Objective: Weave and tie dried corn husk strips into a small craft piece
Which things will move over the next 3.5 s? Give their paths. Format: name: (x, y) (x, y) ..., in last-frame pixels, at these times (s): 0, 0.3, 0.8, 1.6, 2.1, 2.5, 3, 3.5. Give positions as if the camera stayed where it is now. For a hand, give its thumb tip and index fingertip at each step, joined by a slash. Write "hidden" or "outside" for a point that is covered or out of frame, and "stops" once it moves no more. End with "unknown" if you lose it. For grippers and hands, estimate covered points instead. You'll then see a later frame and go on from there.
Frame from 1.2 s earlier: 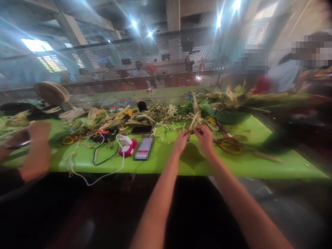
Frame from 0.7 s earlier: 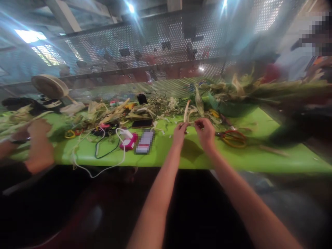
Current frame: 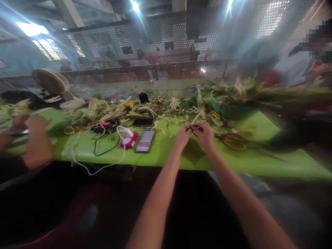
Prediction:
right hand: (193, 127)/(193, 126) (194, 126)/(196, 126) (195, 126)/(199, 124) (200, 122)/(199, 122) (194, 128)/(193, 128) (194, 129)/(194, 130) (194, 130)/(192, 130) (194, 132)/(186, 128)

